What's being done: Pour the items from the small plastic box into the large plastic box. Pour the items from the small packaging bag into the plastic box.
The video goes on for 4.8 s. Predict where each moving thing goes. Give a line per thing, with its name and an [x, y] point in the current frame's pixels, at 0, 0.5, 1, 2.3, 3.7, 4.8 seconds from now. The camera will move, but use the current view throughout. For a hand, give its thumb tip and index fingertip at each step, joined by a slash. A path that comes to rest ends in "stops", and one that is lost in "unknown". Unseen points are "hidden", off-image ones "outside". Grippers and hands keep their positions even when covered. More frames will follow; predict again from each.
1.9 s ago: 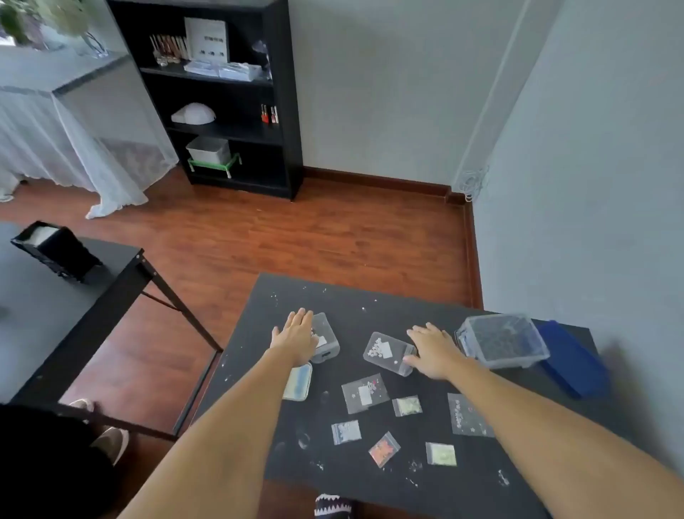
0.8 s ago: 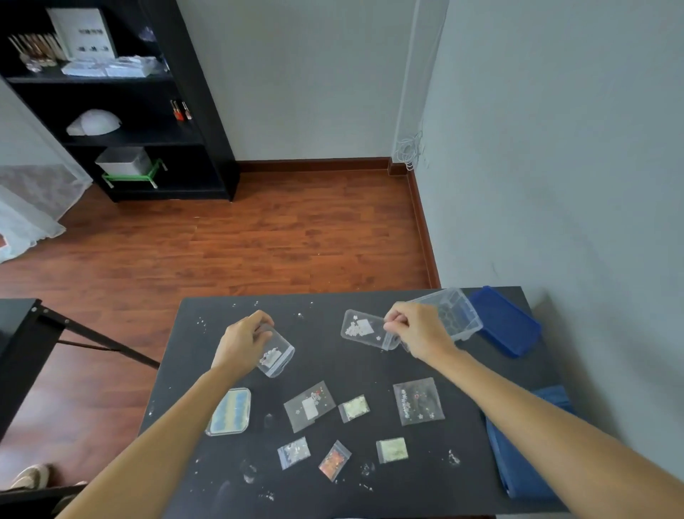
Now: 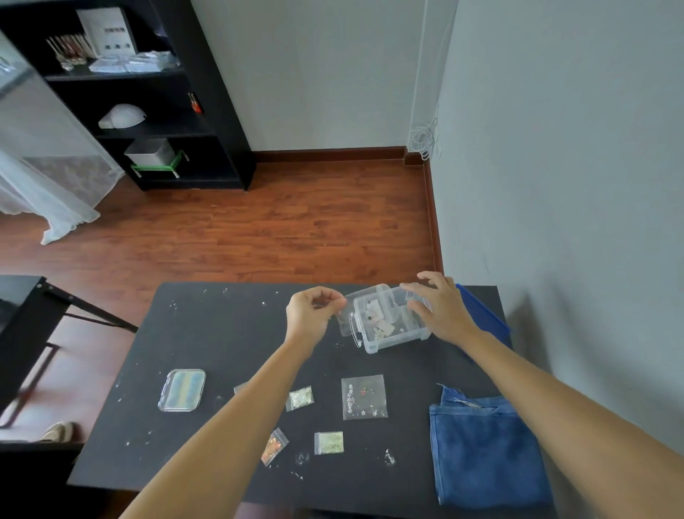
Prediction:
small clear plastic box with white label: [363, 310] [390, 324] [386, 327] [386, 327] hidden hidden
clear bag with white label: [240, 388] [240, 388] [240, 388] [240, 388] [257, 390] [327, 318]
clear bag of beads: [364, 397] [364, 397] [364, 397] [392, 377] hidden hidden
small packet of pale green pieces: [299, 398] [299, 398] [299, 398] [368, 320] hidden hidden
small packet of yellow-green pieces: [329, 442] [329, 442] [329, 442] [329, 442] [329, 441] [389, 359]
left hand: [345, 301]/[342, 302] [373, 311]/[375, 310] [309, 357]/[309, 341] [372, 323]/[371, 318] [258, 404]/[250, 366] [317, 327]/[323, 316]
right hand: [410, 302]/[403, 285] [407, 343]/[419, 285] [406, 350]/[415, 315] [405, 390]/[408, 393] [325, 450]/[326, 418] [396, 360]/[394, 363]

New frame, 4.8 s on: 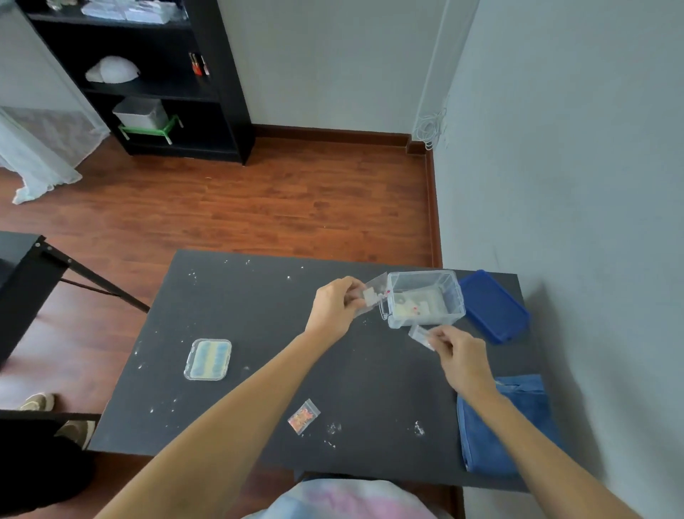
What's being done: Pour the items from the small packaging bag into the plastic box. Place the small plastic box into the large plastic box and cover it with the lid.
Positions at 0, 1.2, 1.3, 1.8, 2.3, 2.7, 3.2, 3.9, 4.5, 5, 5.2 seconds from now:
small blue and yellow striped box: [208, 360] [208, 360] [208, 360] [208, 360] [208, 360] [208, 360] [208, 360] [208, 360] [213, 354] [307, 301] [392, 289]
small packet of yellow-green pieces: [423, 337] [419, 303] hidden hidden hidden hidden hidden hidden hidden hidden hidden
small packet of bluish-white pieces: [267, 407] [267, 407] [266, 406] [261, 406] [260, 411] [327, 358] [420, 297] hidden hidden hidden hidden
small packet of orange pieces: [303, 416] [303, 416] [303, 416] [303, 417] [307, 414] [362, 373] [455, 306] [428, 308] stops
left hand: [356, 302]/[363, 293] [339, 329]/[335, 311] [309, 349]/[306, 333] [265, 407]/[268, 382] [265, 411]/[264, 407] [314, 353]/[326, 355] [406, 298]/[408, 299] [370, 303]/[371, 286] [233, 362]/[207, 345] [316, 315]/[299, 280] [394, 307]/[396, 267]
right hand: [433, 338]/[430, 340] [415, 312]/[419, 292] [394, 329]/[395, 312] [310, 411]/[300, 391] [313, 412]/[311, 412] [375, 370]/[367, 376] [456, 306]/[467, 312] [430, 304]/[429, 297] [424, 323]/[436, 272] [428, 324]/[438, 269] [427, 322]/[439, 268]

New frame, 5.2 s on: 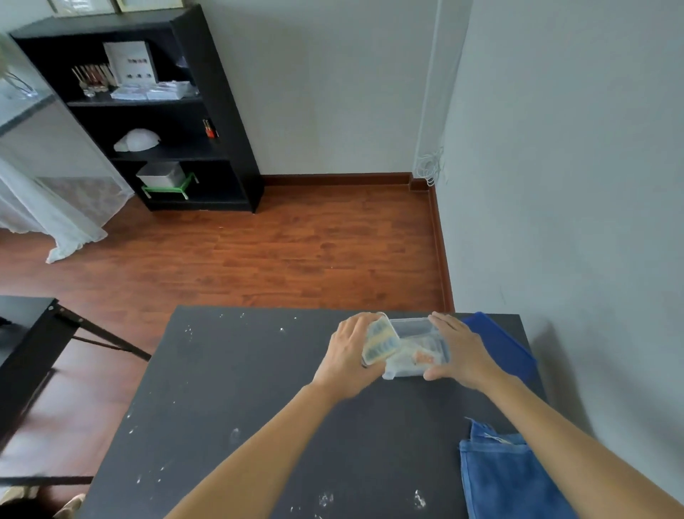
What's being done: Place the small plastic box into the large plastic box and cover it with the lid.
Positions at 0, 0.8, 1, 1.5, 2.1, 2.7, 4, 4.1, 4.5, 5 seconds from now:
small blue and yellow striped box: [378, 340] [404, 349] [404, 349] [404, 349] hidden hidden hidden hidden hidden hidden
large clear plastic box: [413, 348] [413, 348] [413, 348] [415, 352] [412, 352] [417, 352] [477, 335] [487, 332] [498, 330] [498, 334]
blue plastic lid: [500, 346] [500, 346] [485, 346] [442, 326] [411, 343] [417, 343] [479, 327] [491, 324] [500, 324] [501, 323]
folded blue denim cloth: [513, 478] [513, 478] [513, 478] [513, 478] [513, 478] [513, 478] [513, 478] [513, 478] [513, 478] [526, 493]
left hand: [380, 360]/[380, 318] [407, 364]/[378, 319] [407, 363]/[379, 319] [393, 338]/[374, 320] [384, 353]/[373, 326] [389, 354]/[372, 338] [444, 338]/[450, 333] [456, 334]/[461, 329] [468, 332]/[452, 312] [279, 454]/[273, 426]
right hand: [421, 374]/[431, 313] [442, 345]/[454, 310] [476, 372]/[500, 336] [453, 369]/[461, 307] [433, 378]/[418, 312] [436, 353]/[454, 347] [507, 331]/[505, 330] [519, 328]/[516, 327] [537, 328]/[547, 323] [478, 478]/[489, 440]

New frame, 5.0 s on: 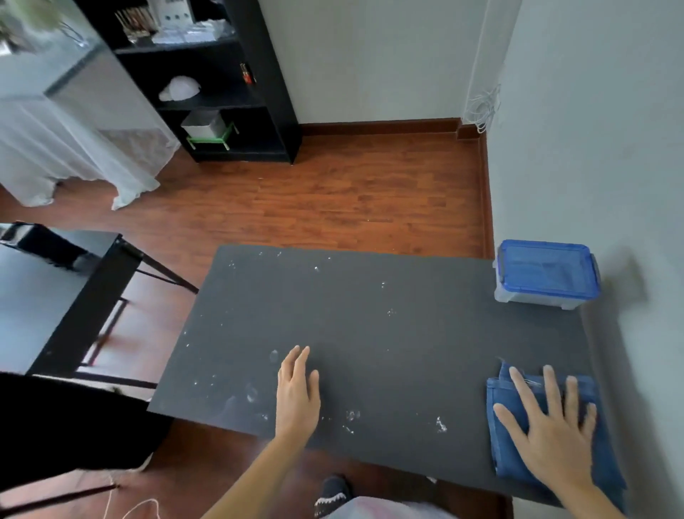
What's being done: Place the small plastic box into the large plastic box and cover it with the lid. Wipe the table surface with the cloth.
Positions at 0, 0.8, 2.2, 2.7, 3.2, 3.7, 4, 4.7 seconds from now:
folded blue denim cloth: [550, 430] [511, 421] [348, 340] [318, 387] [275, 415] [208, 402] [380, 436] [288, 378]
left hand: [312, 371]/[307, 349] [250, 417]/[222, 398] [187, 425]/[170, 405] [173, 420]/[160, 395] [167, 425]/[160, 396] [167, 430]/[162, 397] [164, 436]/[159, 396] [180, 393]/[160, 378]
right hand: [502, 412]/[518, 381] [474, 388]/[509, 374] [314, 329]/[333, 308] [285, 389]/[295, 360] [247, 421]/[252, 388] [180, 403]/[188, 374] [347, 415]/[372, 389] [261, 372]/[278, 355]

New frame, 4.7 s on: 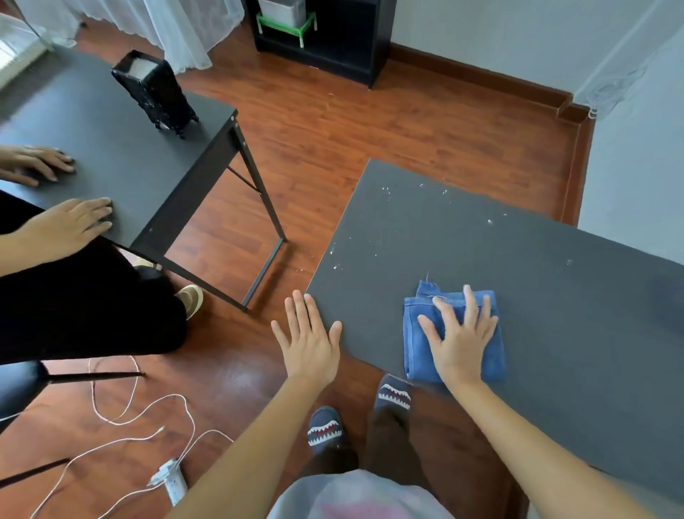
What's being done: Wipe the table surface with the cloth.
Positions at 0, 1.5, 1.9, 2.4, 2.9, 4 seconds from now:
folded blue denim cloth: [453, 335] [356, 243] [410, 240] [430, 240] [470, 227] [519, 295]
left hand: [332, 319]/[302, 296] [309, 291]/[288, 285] [311, 292]/[291, 287] [341, 290]/[311, 272] [379, 276]/[351, 250] [381, 276]/[350, 252]
right hand: [421, 320]/[436, 306] [331, 253]/[318, 232] [379, 247]/[384, 220] [394, 242]/[407, 216] [438, 221]/[453, 200] [482, 285]/[508, 264]

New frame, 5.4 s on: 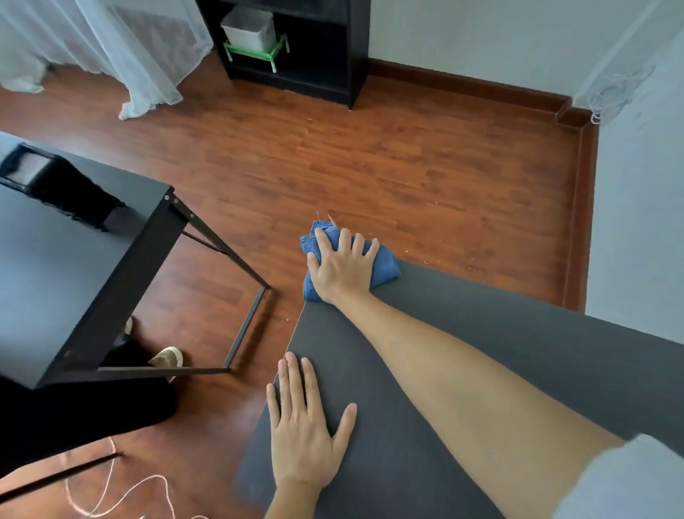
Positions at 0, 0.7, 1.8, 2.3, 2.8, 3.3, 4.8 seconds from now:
folded blue denim cloth: [346, 263] [482, 354] [562, 325] outside [649, 458] outside [435, 500]
left hand: [349, 405]/[303, 362] [341, 403]/[301, 365] [327, 399]/[291, 369] [351, 416]/[312, 374] [493, 449]/[450, 392] [504, 445]/[461, 388] [330, 478]/[293, 425]
right hand: [314, 258]/[326, 237] [446, 346]/[459, 315] [532, 299]/[550, 286] [565, 513]/[592, 474] [604, 441]/[626, 403] outside [385, 498]/[405, 449]

